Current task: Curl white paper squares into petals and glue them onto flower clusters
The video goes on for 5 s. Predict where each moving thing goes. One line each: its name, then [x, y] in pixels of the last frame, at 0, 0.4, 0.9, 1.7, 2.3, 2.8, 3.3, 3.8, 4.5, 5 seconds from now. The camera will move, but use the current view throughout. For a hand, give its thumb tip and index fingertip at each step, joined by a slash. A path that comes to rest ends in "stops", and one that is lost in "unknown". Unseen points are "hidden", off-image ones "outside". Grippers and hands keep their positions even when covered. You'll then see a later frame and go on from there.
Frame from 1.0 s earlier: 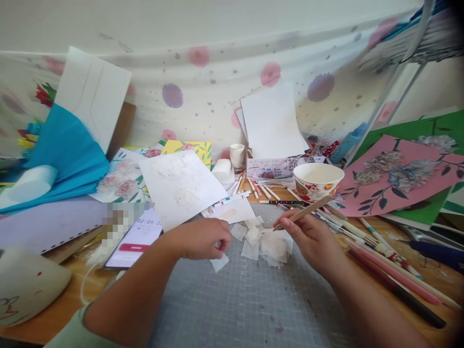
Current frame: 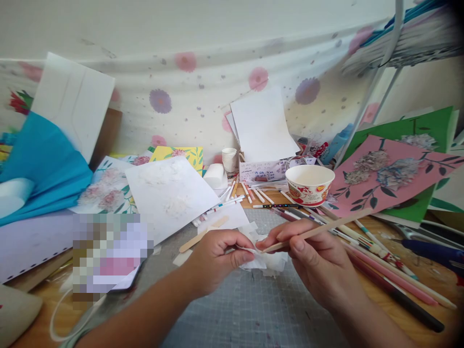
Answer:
wooden craft stick: [312, 233] [312, 236] [313, 235] [312, 234] [311, 234] [310, 235] [309, 233] [309, 234] [296, 215] [305, 228]
left hand: [255, 254]/[254, 259] [254, 254]/[254, 259] [253, 255]/[254, 259] [261, 261]/[252, 265] [259, 260]/[251, 265] [260, 259]/[252, 267] [259, 261]/[252, 268] [259, 261]/[252, 267] [255, 252]/[247, 262] [254, 249]/[248, 262]
right hand: [292, 241]/[282, 241] [287, 245]/[277, 246] [284, 245]/[272, 248] [285, 243]/[274, 244] [283, 243]/[273, 243] [282, 244]/[270, 245] [281, 243]/[269, 244] [280, 243]/[269, 244] [279, 224]/[278, 230] [276, 235]/[267, 241]

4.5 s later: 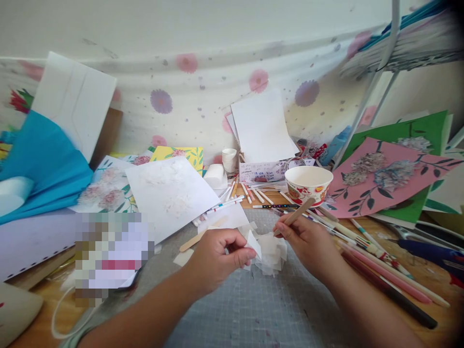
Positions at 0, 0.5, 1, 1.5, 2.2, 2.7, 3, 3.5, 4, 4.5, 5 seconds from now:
wooden craft stick: [296, 216] [304, 227] [302, 218] [303, 241] [306, 231] [299, 218] [291, 216] [298, 212] [300, 216] [313, 221] [306, 220]
small white paper square: [254, 246] [255, 251] [257, 247] [255, 251] [254, 247] [251, 246] [248, 238] hidden hidden hidden hidden
small white paper square: hidden hidden hidden hidden hidden hidden hidden [202, 261] [203, 267] [256, 248] [248, 243]
left hand: [256, 251]/[248, 261] [255, 248]/[248, 260] [252, 242]/[245, 258] [254, 240]/[245, 258] [257, 250]/[249, 257] [250, 249]/[245, 254] [245, 239]/[240, 246] [217, 226]/[224, 226] [204, 268]/[205, 267] [260, 258]/[245, 248] [250, 246]/[244, 246]
right hand: [279, 224]/[278, 230] [277, 234]/[268, 240] [279, 226]/[274, 231] [269, 250]/[259, 252] [277, 238]/[267, 242] [278, 224]/[274, 230] [277, 226]/[276, 233] [282, 218]/[280, 223] [279, 223]/[276, 226] [285, 226]/[278, 227] [286, 230]/[278, 231]

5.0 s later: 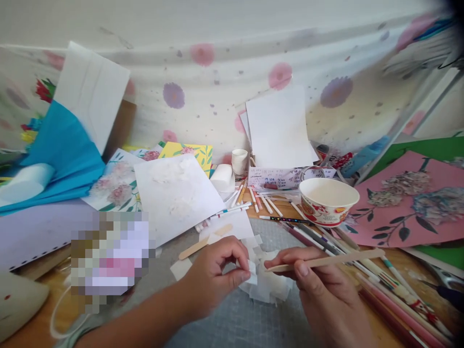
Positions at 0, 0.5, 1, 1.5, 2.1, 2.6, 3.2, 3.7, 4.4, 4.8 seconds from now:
wooden craft stick: [325, 261] [314, 260] [314, 262] [318, 261] [320, 268] [323, 267] [323, 264] [325, 265] [325, 281] [326, 287]
small white paper square: [251, 272] [249, 274] [247, 274] [251, 276] [250, 277] [252, 283] [253, 283] [255, 285] [252, 284] [248, 287]
left hand: [252, 276]/[245, 274] [256, 276]/[250, 274] [251, 275]/[257, 282] [252, 275]/[243, 269] [254, 278]/[248, 276] [255, 272]/[248, 279] [258, 273]/[255, 276] [261, 275]/[255, 277] [259, 290]/[252, 279] [254, 291]/[251, 287]
right hand: [298, 267]/[288, 266] [294, 268]/[284, 262] [291, 272]/[281, 264] [289, 274]/[280, 265] [285, 274]/[276, 262] [291, 275]/[281, 265] [293, 272]/[284, 264] [294, 275]/[284, 266] [295, 284]/[284, 272] [279, 288]/[268, 281]

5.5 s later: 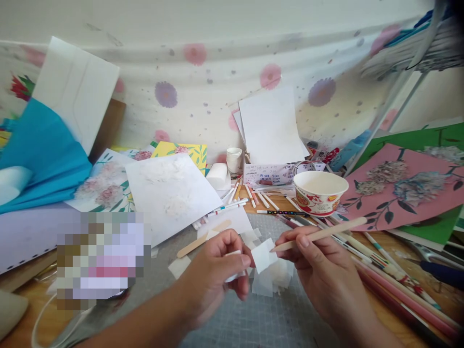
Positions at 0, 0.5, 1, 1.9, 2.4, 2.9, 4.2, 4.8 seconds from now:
wooden craft stick: [319, 235] [311, 238] [316, 250] [325, 257] [322, 251] [328, 249] [326, 253] [325, 256]
small white paper square: [263, 255] [256, 260] [251, 255] [255, 262] [257, 263] [256, 260] [261, 272] [257, 269]
left hand: [252, 257]/[242, 261] [260, 255]/[246, 267] [254, 246]/[243, 262] [257, 248]/[250, 269] [260, 271]/[258, 269] [255, 256]/[249, 263] [258, 260]/[252, 267] [258, 267]/[254, 274]
right hand: [298, 236]/[293, 240] [290, 241]/[282, 245] [287, 257]/[277, 257] [286, 263]/[277, 260] [288, 254]/[278, 252] [294, 254]/[282, 251] [296, 261]/[285, 257] [288, 263]/[279, 263]

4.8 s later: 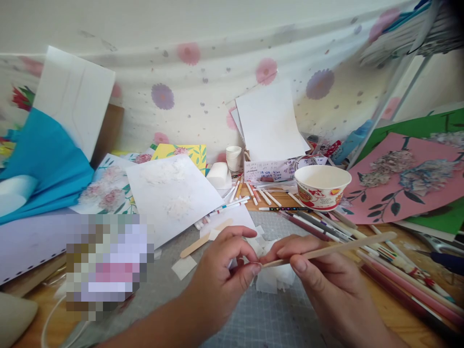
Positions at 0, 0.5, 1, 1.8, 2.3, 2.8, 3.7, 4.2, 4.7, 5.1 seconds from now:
wooden craft stick: [328, 250] [334, 248] [336, 249] [337, 251] [335, 253] [343, 263] [331, 246] [313, 230] [328, 247] [323, 244]
small white paper square: [259, 266] [256, 269] [257, 270] [258, 271] [258, 270] [255, 265] [258, 257] [253, 250] [258, 259] [258, 269]
left hand: [260, 265]/[257, 272] [262, 259]/[256, 264] [262, 262]/[258, 269] [263, 263]/[258, 270] [265, 264]/[255, 263] [250, 248]/[241, 263] [253, 260]/[251, 272] [247, 252]/[246, 265] [256, 257]/[257, 277] [260, 261]/[254, 252]
right hand: [290, 259]/[280, 260] [296, 256]/[287, 258] [295, 257]/[287, 257] [296, 259]/[288, 258] [291, 259]/[282, 261] [287, 263]/[274, 260] [288, 249]/[276, 253] [286, 235]/[282, 240] [290, 255]/[281, 255] [296, 256]/[283, 254]

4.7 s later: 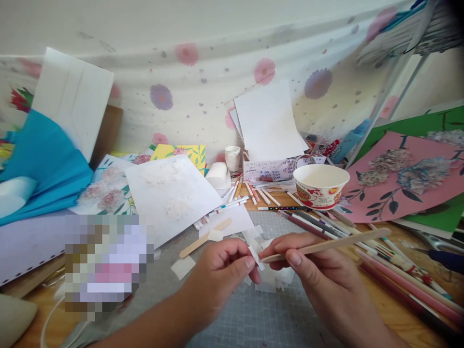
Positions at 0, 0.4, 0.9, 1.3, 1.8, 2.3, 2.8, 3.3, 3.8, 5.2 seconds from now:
wooden craft stick: [325, 246] [320, 242] [332, 247] [335, 252] [334, 252] [330, 252] [333, 251] [327, 262] [326, 268] [320, 245]
small white paper square: [256, 258] [256, 268] [255, 269] [255, 270] [255, 271] [255, 271] [253, 262] [256, 259] [257, 263] [255, 260]
left hand: [254, 257]/[255, 276] [258, 260]/[252, 251] [261, 259]/[254, 266] [260, 260]/[252, 268] [260, 259]/[253, 268] [261, 261]/[252, 266] [249, 247]/[241, 252] [258, 265]/[251, 275] stops
right hand: [287, 253]/[278, 254] [293, 255]/[280, 253] [295, 257]/[283, 255] [294, 262]/[284, 260] [290, 259]/[279, 261] [286, 260]/[276, 263] [288, 258]/[276, 257] [276, 267]/[264, 266] [275, 269]/[259, 265] [288, 255]/[276, 254]

